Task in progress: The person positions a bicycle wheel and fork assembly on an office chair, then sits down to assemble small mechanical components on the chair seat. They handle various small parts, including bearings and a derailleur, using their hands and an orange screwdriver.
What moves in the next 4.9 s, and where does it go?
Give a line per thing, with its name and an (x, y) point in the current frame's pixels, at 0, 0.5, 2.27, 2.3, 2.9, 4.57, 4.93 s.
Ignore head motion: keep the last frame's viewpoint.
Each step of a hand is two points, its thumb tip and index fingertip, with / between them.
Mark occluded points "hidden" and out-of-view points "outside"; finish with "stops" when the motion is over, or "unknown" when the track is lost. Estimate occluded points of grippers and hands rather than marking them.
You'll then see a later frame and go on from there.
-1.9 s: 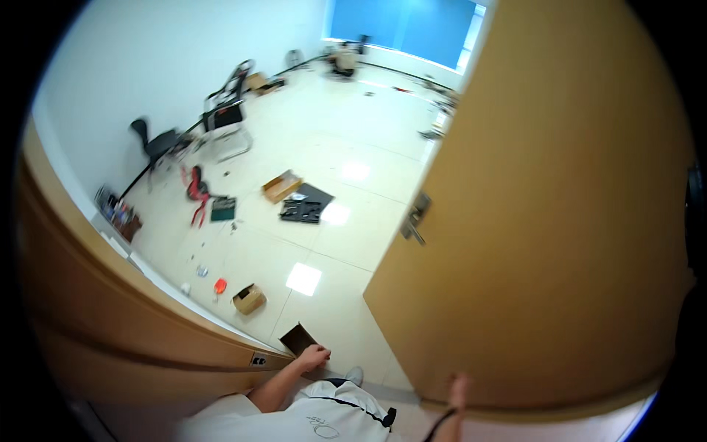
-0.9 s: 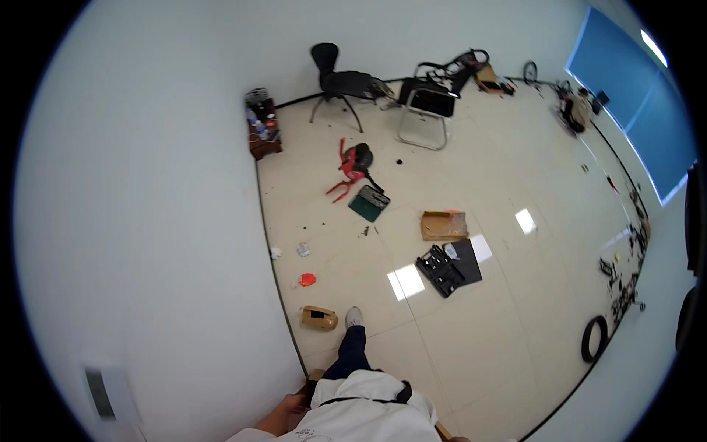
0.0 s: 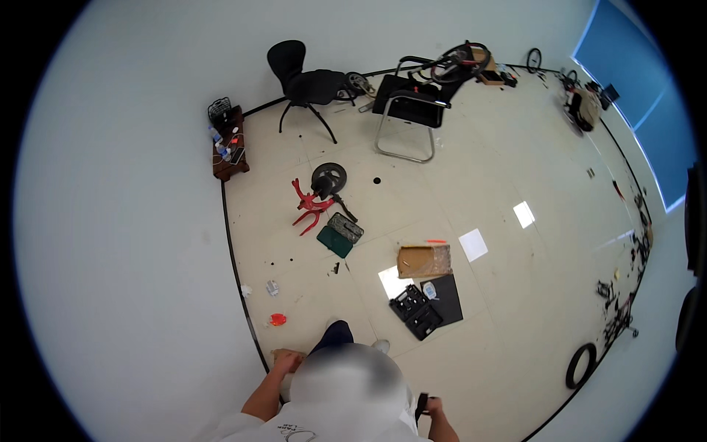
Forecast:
left hand: (297, 354)/(296, 357) (300, 283)/(301, 291) (343, 53)/(340, 55) (336, 52)/(334, 55) (360, 50)/(359, 53) (362, 58)/(359, 62) (364, 57)/(362, 60)
right hand: (423, 398)/(423, 398) (433, 268)/(429, 273) (452, 67)/(456, 68) (454, 68)/(459, 67) (458, 78)/(459, 80) stops

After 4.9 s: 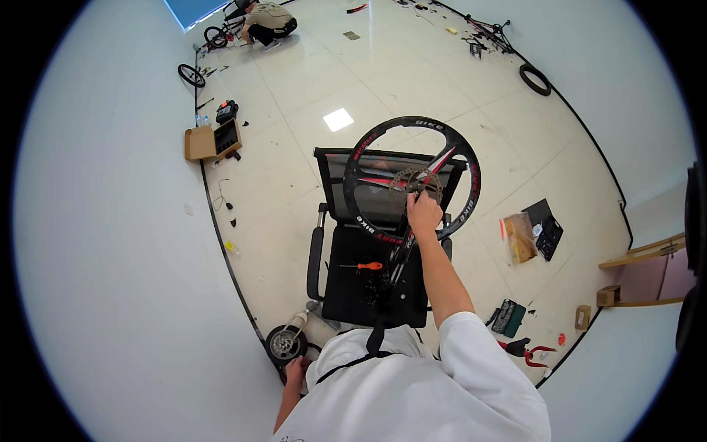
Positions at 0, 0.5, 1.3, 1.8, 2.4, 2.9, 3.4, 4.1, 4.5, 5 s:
bicycle wheel and fork assembly: (412, 201) (412, 201) (412, 201) (412, 201) (423, 217) (422, 233) (416, 218) (506, 193) (482, 302) (569, 145)
left hand: (301, 356)/(306, 358) (313, 366)/(315, 367) (323, 334)/(326, 337) (325, 351)/(330, 353) (296, 356)/(300, 361) (332, 354)/(329, 354) (392, 332)/(389, 332) (298, 263)/(290, 264) (274, 259)/(266, 259) (393, 279)/(384, 277)
right hand: (414, 193)/(422, 202) (423, 291)/(425, 297) (421, 201)/(423, 193) (424, 201)/(432, 197) (387, 290)/(405, 281) (377, 300)/(387, 290) (377, 306)/(383, 308) (312, 238)/(323, 259) (343, 242)/(339, 269) (396, 248)/(409, 261)

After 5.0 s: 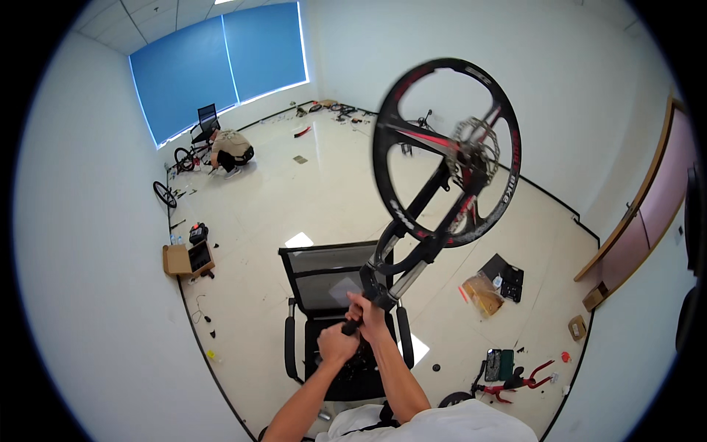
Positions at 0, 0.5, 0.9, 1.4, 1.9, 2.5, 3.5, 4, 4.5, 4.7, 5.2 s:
bicycle wheel and fork assembly: (447, 182) (311, 141) (236, 238) (244, 238) (337, 81) (385, 107) (459, 223) (351, 136) (389, 144) (325, 142) (350, 144)
left hand: (355, 328)/(348, 330) (399, 336)/(395, 325) (269, 301)/(278, 293) (294, 288)/(286, 290) (342, 321)/(327, 300) (385, 322)/(379, 328) (291, 338)/(287, 343) (370, 342)/(367, 353) (342, 345)/(336, 351) (372, 346)/(366, 353) (387, 350)/(383, 354)
right hand: (348, 295)/(360, 303) (352, 327)/(365, 309) (364, 334)/(377, 313) (327, 346)/(332, 343) (317, 274)/(324, 279) (354, 292)/(360, 298) (312, 302)/(320, 317) (338, 307)/(347, 314) (319, 317)/(326, 325) (334, 318)/(341, 324) (353, 322)/(359, 330)

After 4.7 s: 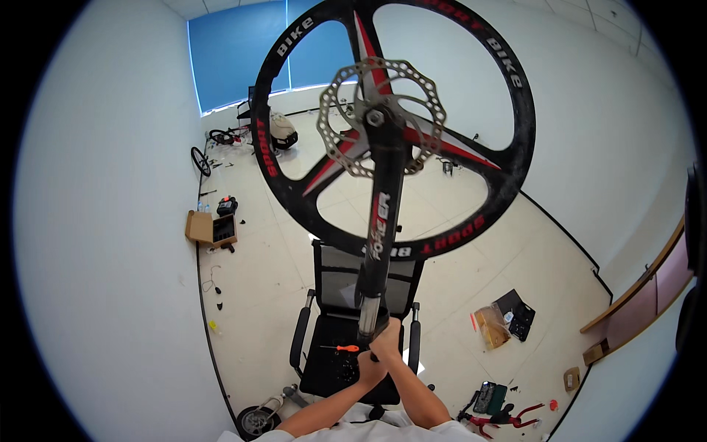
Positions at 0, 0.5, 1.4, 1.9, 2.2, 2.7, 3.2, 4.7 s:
bicycle wheel and fork assembly: (387, 149) (410, 156) (512, 245) (497, 297) (483, 320) (438, 331) (381, 304) (376, 324)
left hand: (385, 354)/(377, 359) (398, 361)/(392, 363) (311, 351)/(318, 357) (330, 351)/(335, 356) (325, 365)/(330, 371) (288, 437)/outside outside outside
right hand: (358, 319)/(363, 327) (375, 327)/(379, 335) (615, 121)/(630, 122) (597, 183)/(606, 192) (569, 215)/(573, 221) (509, 254)/(505, 257) (430, 256)/(427, 252) (478, 298)/(473, 302)

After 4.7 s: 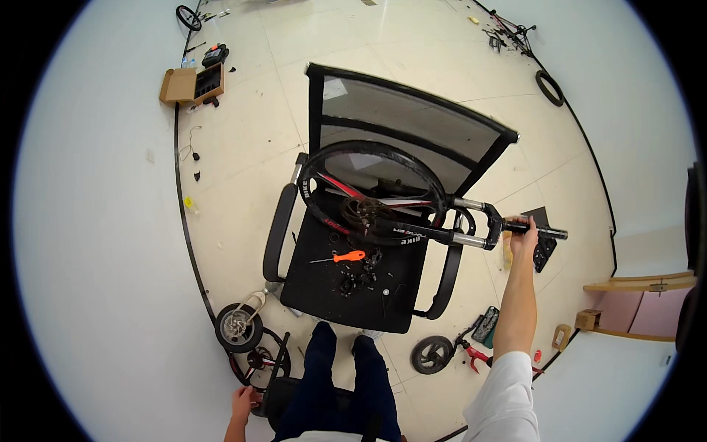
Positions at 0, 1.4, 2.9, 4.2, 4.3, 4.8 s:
left hand: (252, 386)/(258, 390) (347, 334)/(347, 332) (392, 343)/(396, 334) (385, 349)/(384, 342) stops
right hand: (533, 216)/(527, 221) (394, 300)/(396, 301) (378, 212)/(383, 214) (383, 209)/(389, 207) (382, 211)/(386, 204) (382, 223)/(383, 215)

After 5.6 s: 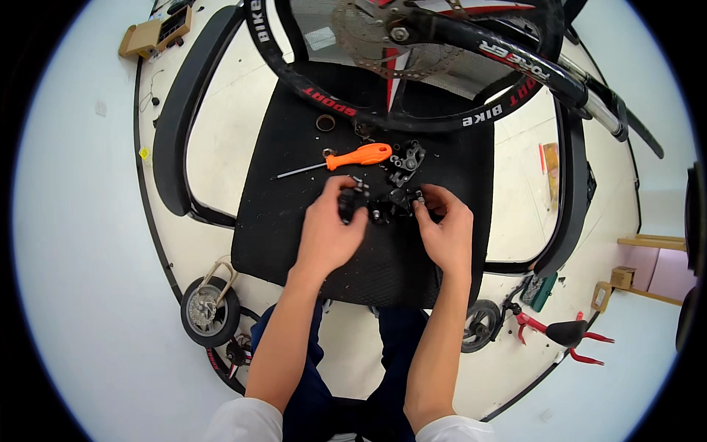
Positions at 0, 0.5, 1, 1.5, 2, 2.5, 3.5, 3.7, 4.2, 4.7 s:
black brake caliper: (398, 203) (400, 198) (403, 200) (403, 202) (383, 206) (380, 200) (372, 203) (378, 205) stops
black metal bicycle component with bolts: (352, 200) (326, 191) (321, 188) stops
thick black hex key: hidden hidden (454, 219) (444, 226) (405, 202) (399, 203) (429, 178) stops
thin black hex key: (434, 261) (434, 261) (434, 261) (434, 261) (434, 261) (434, 261) (434, 261) (434, 261) (443, 233) (418, 204)
left hand: (362, 211)/(351, 187) (387, 215)/(384, 180) (404, 208)/(388, 187) (402, 200)/(399, 183) (373, 180)/(397, 181) (375, 171)/(387, 178) (373, 175)/(374, 186) (385, 178)/(383, 184) (389, 179)/(385, 188) (384, 176)/(386, 177)
right hand: (421, 203)/(426, 190) (417, 199)/(421, 185) (431, 239)/(441, 236) (447, 205)/(443, 202) (408, 183)/(399, 190) (400, 187)/(397, 194) (465, 179)/(462, 170) (471, 191)/(472, 183) (451, 191)/(450, 185) (402, 204)/(400, 198)

